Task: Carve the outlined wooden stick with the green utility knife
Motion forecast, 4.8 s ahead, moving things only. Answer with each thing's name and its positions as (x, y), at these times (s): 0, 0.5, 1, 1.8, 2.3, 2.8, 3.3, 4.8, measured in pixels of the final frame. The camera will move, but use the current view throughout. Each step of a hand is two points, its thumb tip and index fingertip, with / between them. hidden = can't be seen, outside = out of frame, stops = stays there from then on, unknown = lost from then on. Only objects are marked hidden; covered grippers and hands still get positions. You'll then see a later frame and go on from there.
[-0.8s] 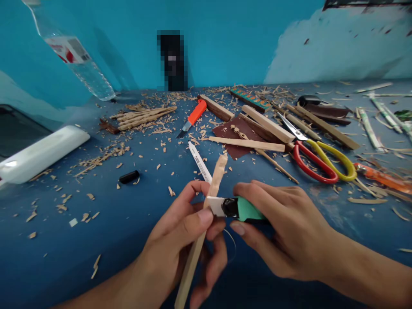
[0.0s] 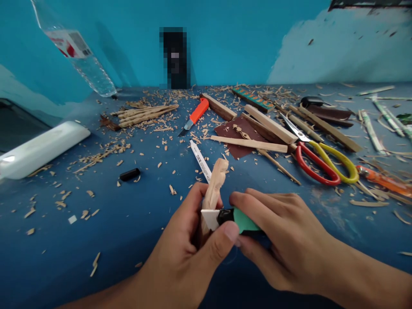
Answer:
wooden stick with black outline: (207, 216) (203, 204) (201, 200) (202, 213) (197, 212) (200, 212) (202, 212) hidden
green utility knife: (243, 221) (233, 207) (233, 198) (262, 183) (254, 191) (258, 187) (270, 205) (247, 209)
left hand: (234, 219)/(228, 212) (232, 206)/(220, 199) (225, 188)/(218, 200) (215, 202)/(213, 194) (207, 197)/(212, 192) (200, 188)/(222, 196) (218, 206)/(210, 204) unknown
right hand: (235, 232)/(234, 220) (226, 212)/(226, 201) (223, 201)/(223, 189) (248, 186)/(241, 173) (241, 196)/(242, 186) (244, 191)/(245, 181) (251, 208)/(251, 195) (234, 212)/(238, 202)

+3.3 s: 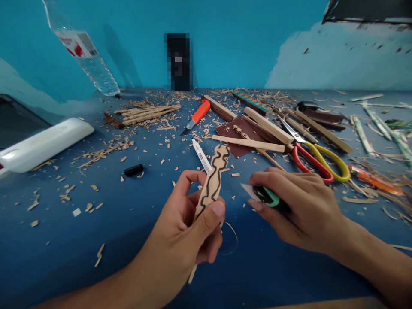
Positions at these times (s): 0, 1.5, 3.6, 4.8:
wooden stick with black outline: (206, 202) hidden hidden (206, 210)
green utility knife: (268, 197) (247, 200) (244, 212) (263, 184)
right hand: (251, 200)/(251, 188) (236, 201)/(239, 195) (238, 213)/(235, 206) (251, 190)/(240, 168)

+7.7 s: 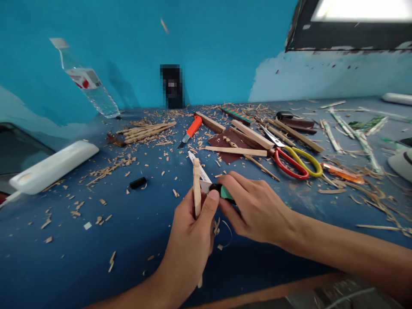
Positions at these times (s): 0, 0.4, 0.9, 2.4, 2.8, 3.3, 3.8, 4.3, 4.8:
wooden stick with black outline: (198, 206) (202, 209) (202, 211) (208, 215) (206, 211) (208, 212) (206, 209) (207, 213) (209, 207)
green utility knife: (226, 193) (236, 199) (230, 209) (227, 211) (226, 207) (227, 212) (226, 204) (259, 172) (250, 172)
left hand: (219, 188)/(212, 207) (209, 194)/(212, 207) (227, 206)/(220, 204) (228, 208)/(224, 222) (226, 203)/(219, 218) (223, 207)/(223, 211) (229, 203)/(222, 213) (207, 197)/(216, 204) (212, 195)/(214, 195)
right hand: (221, 197)/(220, 194) (223, 210)/(222, 200) (222, 215)/(218, 206) (226, 211)/(226, 212) (225, 207)/(224, 208) (222, 213)/(224, 214) (225, 206)/(223, 206) (241, 178)/(244, 165) (237, 177)/(234, 175)

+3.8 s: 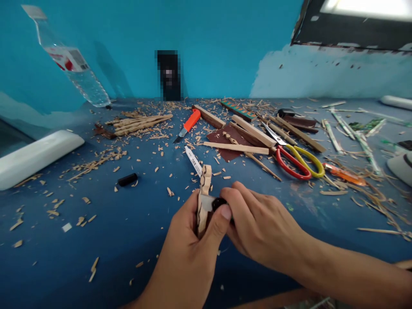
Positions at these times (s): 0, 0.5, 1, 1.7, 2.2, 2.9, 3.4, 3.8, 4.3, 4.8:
green utility knife: (225, 208) (264, 173) (253, 173) (241, 211) (235, 216) (230, 210) (256, 189) (247, 201) (235, 218) (231, 215)
left hand: (230, 207)/(221, 217) (205, 200)/(215, 207) (210, 198)/(212, 197) (232, 223)/(204, 189) (234, 215)/(222, 216) (222, 203)/(214, 217) (206, 200)/(209, 204) (209, 197)/(208, 208) (239, 230)/(223, 225) (240, 212)/(226, 225)
right hand: (225, 210)/(222, 210) (243, 179)/(247, 164) (238, 178)/(234, 174) (233, 225)/(233, 213) (228, 229)/(228, 215) (222, 222)/(227, 198) (234, 202)/(239, 193) (237, 216)/(230, 197) (230, 235)/(226, 214) (225, 219)/(222, 199)

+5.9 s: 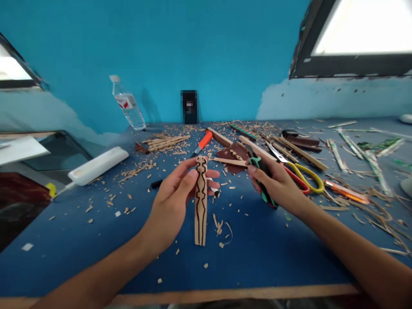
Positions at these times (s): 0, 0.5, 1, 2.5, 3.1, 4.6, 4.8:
wooden stick with black outline: (201, 200) (205, 220) hidden (241, 200) (246, 206) (228, 193) (228, 194)
green utility knife: (260, 174) (257, 174) (247, 176) (250, 179) (252, 179) (261, 195) (256, 196)
left hand: (200, 167)/(205, 162) (209, 176)/(212, 158) unknown
right hand: (247, 167)/(248, 168) (244, 169)/(242, 170) (235, 182)/(230, 173) (236, 182)/(232, 177) (238, 181)/(238, 180) (244, 207)/(252, 190) (248, 206)/(248, 189)

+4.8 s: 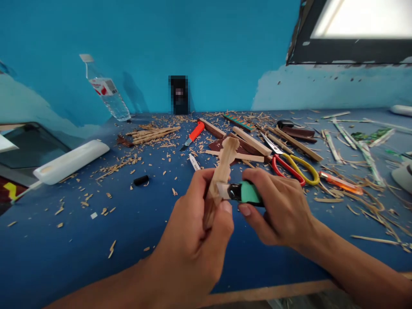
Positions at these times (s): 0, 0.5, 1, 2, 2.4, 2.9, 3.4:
wooden stick with black outline: (216, 192) (210, 189) (196, 214) (223, 207) (222, 207) (223, 208) (227, 212)
green utility knife: (249, 193) (246, 188) (256, 174) (278, 177) (273, 177) (273, 179) (277, 176)
left hand: (231, 193)/(229, 185) (232, 183)/(218, 197) (213, 178)/(223, 190) (233, 201)/(230, 223) (227, 199)/(231, 206) (227, 202)/(232, 208) (235, 212)/(250, 205)
right hand: (239, 205)/(240, 185) (232, 192)/(240, 173) (246, 182)/(247, 169) (250, 180)/(250, 185) (246, 186)/(248, 184) (243, 191)/(247, 189) (249, 186)/(250, 182)

